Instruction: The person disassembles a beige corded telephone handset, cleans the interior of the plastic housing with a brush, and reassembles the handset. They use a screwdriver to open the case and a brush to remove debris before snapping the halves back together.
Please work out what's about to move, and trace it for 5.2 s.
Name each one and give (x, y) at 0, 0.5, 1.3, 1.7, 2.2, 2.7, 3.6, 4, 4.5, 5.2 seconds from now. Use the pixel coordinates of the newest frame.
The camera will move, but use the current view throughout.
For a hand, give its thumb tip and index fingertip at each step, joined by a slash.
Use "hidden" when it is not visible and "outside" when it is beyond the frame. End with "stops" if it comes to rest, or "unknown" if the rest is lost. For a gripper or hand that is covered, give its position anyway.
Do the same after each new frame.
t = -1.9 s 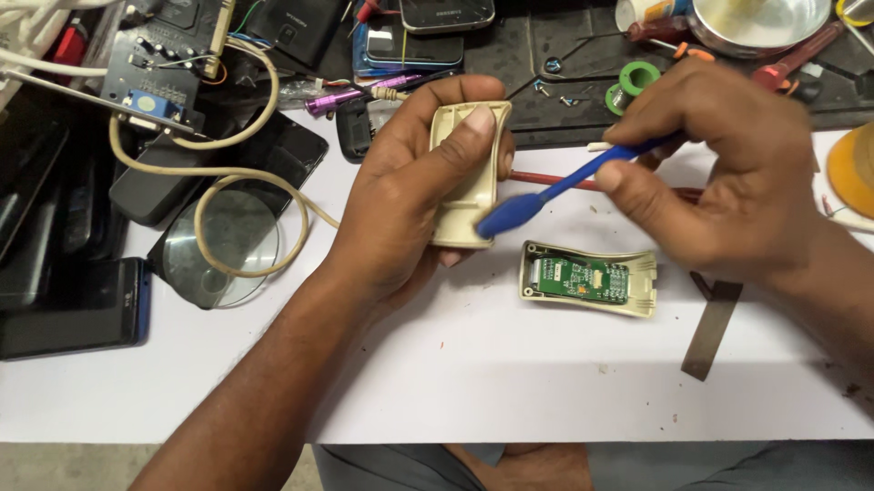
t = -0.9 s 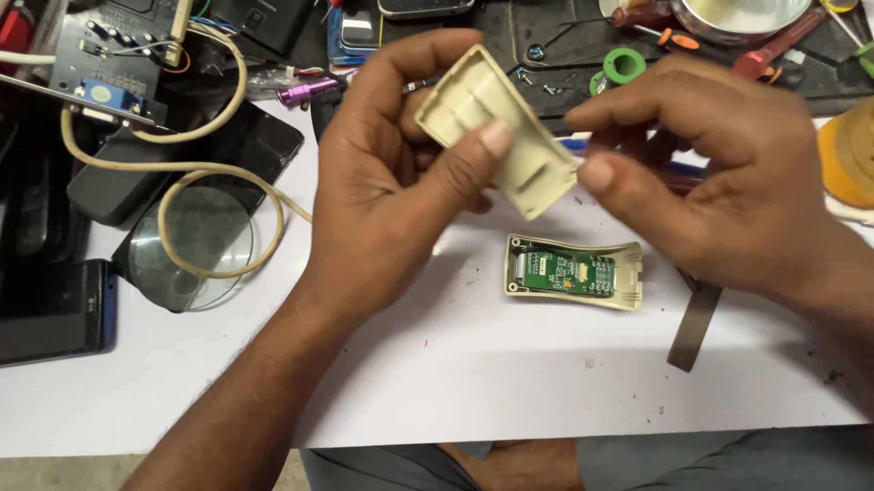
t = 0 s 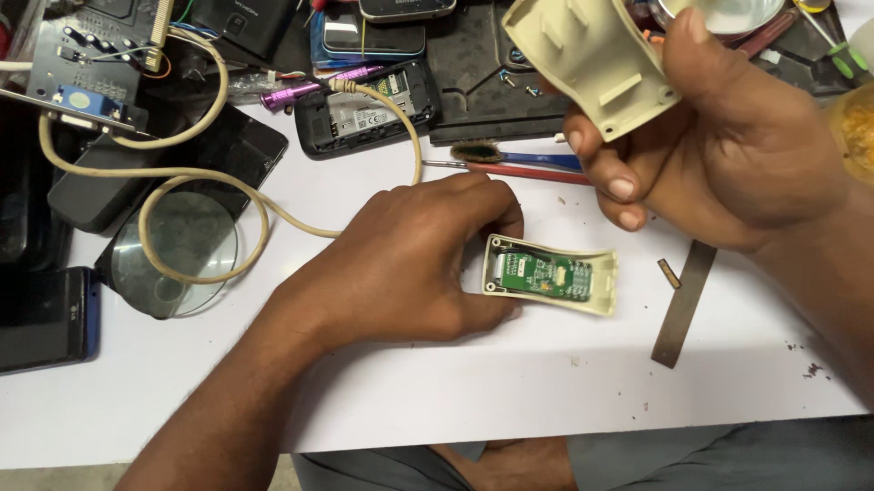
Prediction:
beige plastic back cover: (590, 57) (566, 114) (647, 82) (625, 90) (614, 107) (702, 118) (698, 178) (700, 203) (699, 218) (680, 232)
beige housing with green circuit board: (549, 276) (529, 270) (529, 270) (501, 231) (489, 224) (494, 166) (479, 185) (501, 214) (526, 239) (541, 249)
left hand: (505, 315)/(505, 235) (531, 223)/(464, 93) (529, 325)/(505, 168) (483, 274)/(481, 197) (468, 265)/(466, 197) (504, 212)/(466, 101) (534, 240)/(467, 118) (543, 253)/(502, 137) (542, 262)/(541, 157) (547, 261)/(550, 169)
right hand: (693, 27)/(571, 71) (630, 74)/(576, 133) (647, 115)/(600, 64) (607, 140)/(579, 101) (587, 171)/(554, 128) (673, 170)/(651, 87) (669, 239)/(662, 139) (662, 262)/(671, 160) (644, 272)/(671, 165) (607, 267)/(636, 168)

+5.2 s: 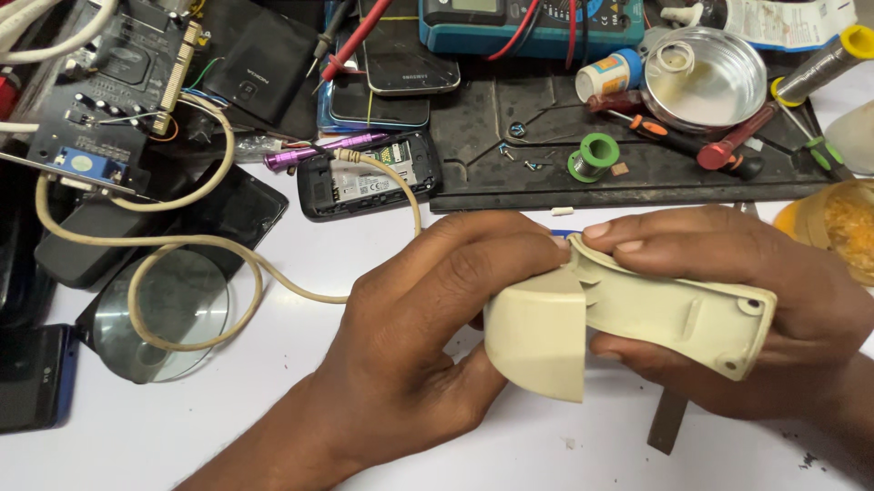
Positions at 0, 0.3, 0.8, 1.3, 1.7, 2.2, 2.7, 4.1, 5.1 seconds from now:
beige plastic back cover: (673, 311) (669, 311) (669, 299) (663, 313) (655, 318) (631, 308) (585, 288) (556, 232) (546, 255)
beige housing with green circuit board: (538, 327) (525, 319) (538, 324) (547, 327) (556, 323) (564, 308) (540, 285) (545, 266) (542, 287)
left hand: (543, 335)/(549, 253) (538, 324)/(551, 230) (532, 324)/(560, 232) (528, 323)/(569, 234) (525, 332)/(579, 225) (529, 329)/(579, 208) (511, 345)/(554, 197) (492, 229)/(515, 193) (575, 343)/(540, 254)
right hand: (601, 339)/(631, 246) (598, 339)/(627, 247) (613, 344)/(626, 240) (595, 336)/(622, 242) (589, 341)/(613, 244) (564, 321)/(584, 239) (548, 337)/(545, 246) (571, 315)/(576, 241) (567, 315)/(560, 235)

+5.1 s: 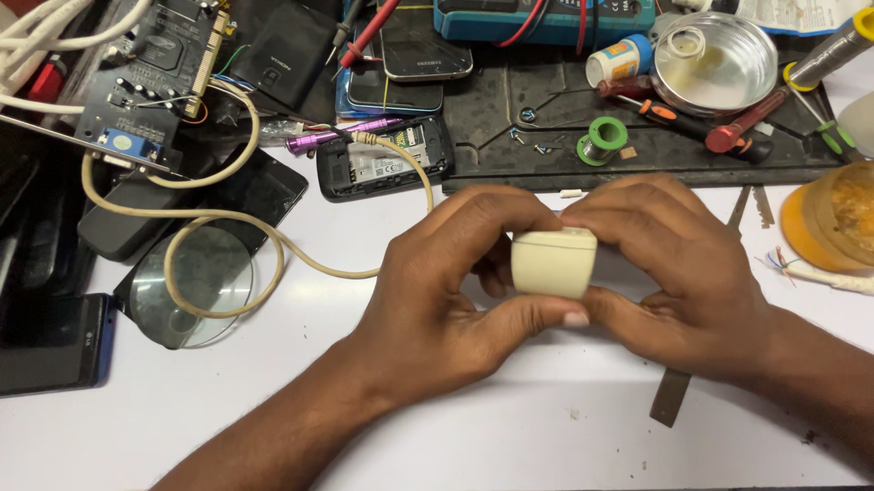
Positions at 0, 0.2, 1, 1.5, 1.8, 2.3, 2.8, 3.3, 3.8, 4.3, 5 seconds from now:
beige plastic back cover: (556, 237) (550, 228) (545, 245) (539, 273) (534, 286) (510, 260) (550, 254) (527, 267) (422, 175) (468, 171) (545, 238)
beige housing with green circuit board: (552, 269) (537, 254) (535, 222) (539, 245) (546, 255) (536, 231) (552, 227) (529, 241) (424, 209) (498, 206) (552, 269)
left hand: (583, 320)/(550, 235) (576, 299)/(540, 207) (539, 266)/(530, 214) (532, 292)/(520, 215) (523, 290)/(518, 220) (534, 279)/(532, 191) (542, 269)/(537, 211) (539, 283)/(536, 211) (399, 129)/(422, 156) (478, 213)/(455, 148) (537, 274)/(529, 213)
right hand: (577, 299)/(571, 219) (570, 291)/(580, 212) (574, 297)/(581, 192) (581, 298)/(568, 209) (584, 305)/(573, 217) (566, 307)/(574, 209) (569, 298)/(577, 206) (560, 309)/(551, 226) (667, 141)/(661, 129) (639, 151)/(634, 141) (563, 133)/(570, 120)

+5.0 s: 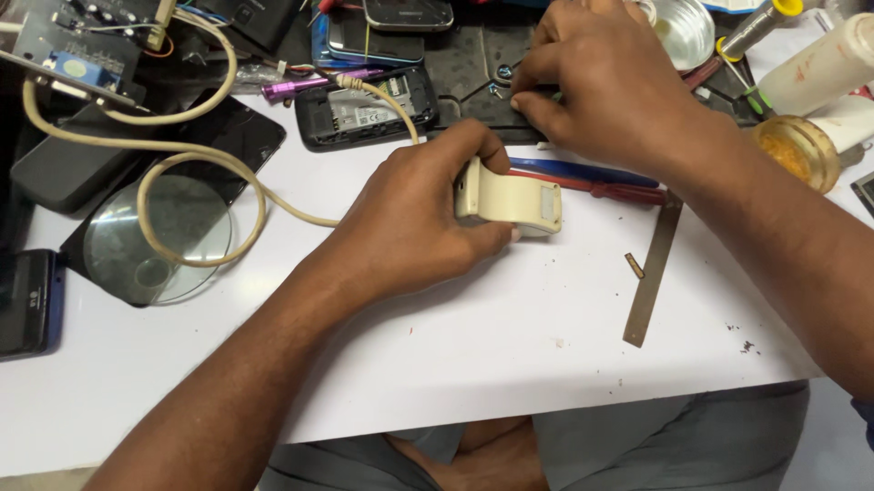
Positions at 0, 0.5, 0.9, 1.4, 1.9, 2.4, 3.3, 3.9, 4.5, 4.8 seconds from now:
beige plastic back cover: (509, 199) (506, 206) (486, 221) (476, 214) (476, 213) (475, 214) (475, 214) (473, 216) (478, 212) (489, 182)
beige housing with green circuit board: (516, 228) (514, 234) (502, 247) (498, 241) (498, 239) (499, 239) (499, 239) (495, 242) (500, 241) (475, 203)
left hand: (503, 234)/(494, 175) (501, 247)/(493, 192) (489, 263)/(471, 203) (480, 256)/(460, 200) (481, 255)/(461, 198) (481, 256)/(461, 198) (481, 254)/(460, 199) (478, 255)/(461, 196) (486, 252)/(464, 194) (503, 219)/(475, 151)
right hand: (520, 106)/(526, 93) (567, 95)/(581, 93) (578, 198)/(582, 191) (552, 242)/(542, 223) (550, 244)/(535, 218) (556, 246)/(535, 227) (549, 248)/(533, 231) (543, 249)/(538, 238) (538, 241)/(533, 235) (559, 235)/(548, 213)

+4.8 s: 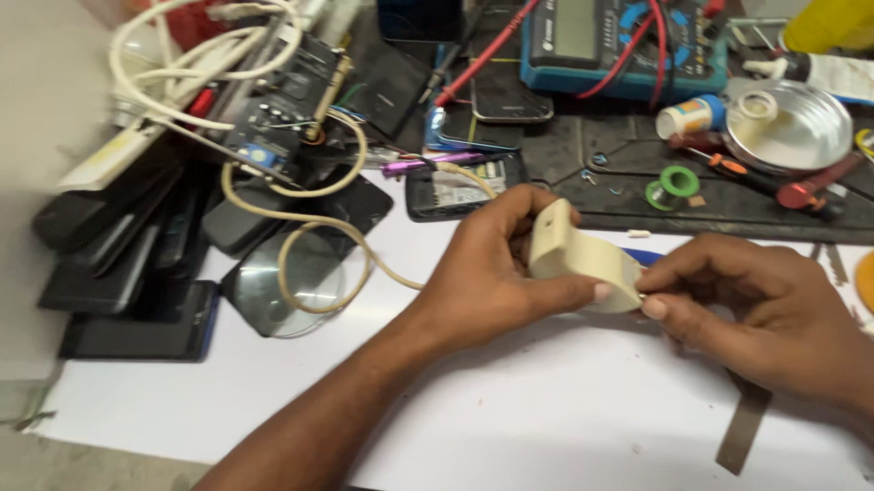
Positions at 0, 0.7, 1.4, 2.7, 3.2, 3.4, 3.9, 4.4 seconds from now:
beige plastic back cover: (587, 256) (582, 230) (515, 191) (457, 175) (456, 175) (456, 180) (442, 169) (433, 154)
beige housing with green circuit board: (571, 276) (554, 237) (481, 188) (428, 129) (427, 130) (423, 131) (401, 128) (426, 117)
long red screwdriver: (620, 264) (620, 264) (653, 274) (611, 253) (612, 252) (615, 253) (605, 264) (586, 269)
small metal screw: (642, 296) (595, 278) (529, 254) (450, 219) (451, 218) (453, 218) hidden hidden
left hand: (599, 296)/(575, 224) (610, 265)/(583, 198) (523, 226)/(522, 173) (459, 138)/(465, 132) (459, 136)/(458, 134) (455, 135)/(453, 138) (432, 107)/(439, 129) (396, 100)/(433, 138)
right hand: (661, 314)/(650, 289) (652, 319)/(650, 298) (675, 289)/(688, 267) (669, 281)/(674, 258) (664, 286)/(672, 263) (665, 288)/(673, 262) (663, 300)/(677, 268) (645, 312)/(666, 274)

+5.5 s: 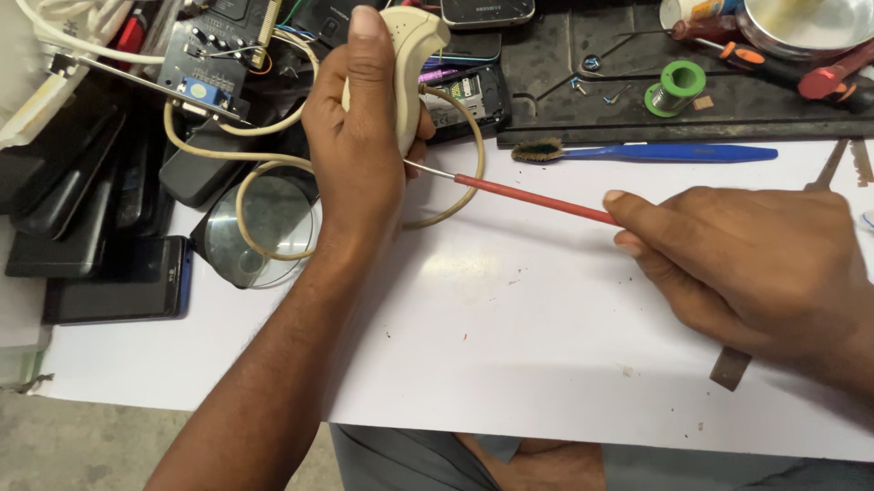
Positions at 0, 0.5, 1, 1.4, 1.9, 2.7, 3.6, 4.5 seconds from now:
beige plastic back cover: (407, 87) (415, 91) (413, 90) (413, 80) (452, 86) (466, 83) (518, 116) (529, 165)
beige housing with green circuit board: (402, 41) (405, 51) (407, 51) (396, 49) (403, 42) (403, 18) (467, 65) (536, 127)
long red screwdriver: (567, 207) (563, 222) (562, 234) (579, 201) (679, 23) (586, 54) (675, 26) (664, 39)
small metal screw: hidden hidden hidden hidden hidden (448, 166) (497, 196) hidden
left hand: (361, 15)/(416, 67) (362, 13)/(412, 67) (368, 31)/(410, 77) (343, 25)/(393, 69) (436, 51)/(455, 63) (420, 5)/(494, 96) (499, 70)/(540, 108) (511, 110)/(540, 94)
right hand: (625, 250)/(616, 209) (624, 278)/(605, 234) (629, 277)/(605, 237) (640, 239)/(622, 212) (697, 98)/(696, 74) (614, 77)/(619, 60) (638, 131)/(637, 165) (607, 153)/(614, 137)

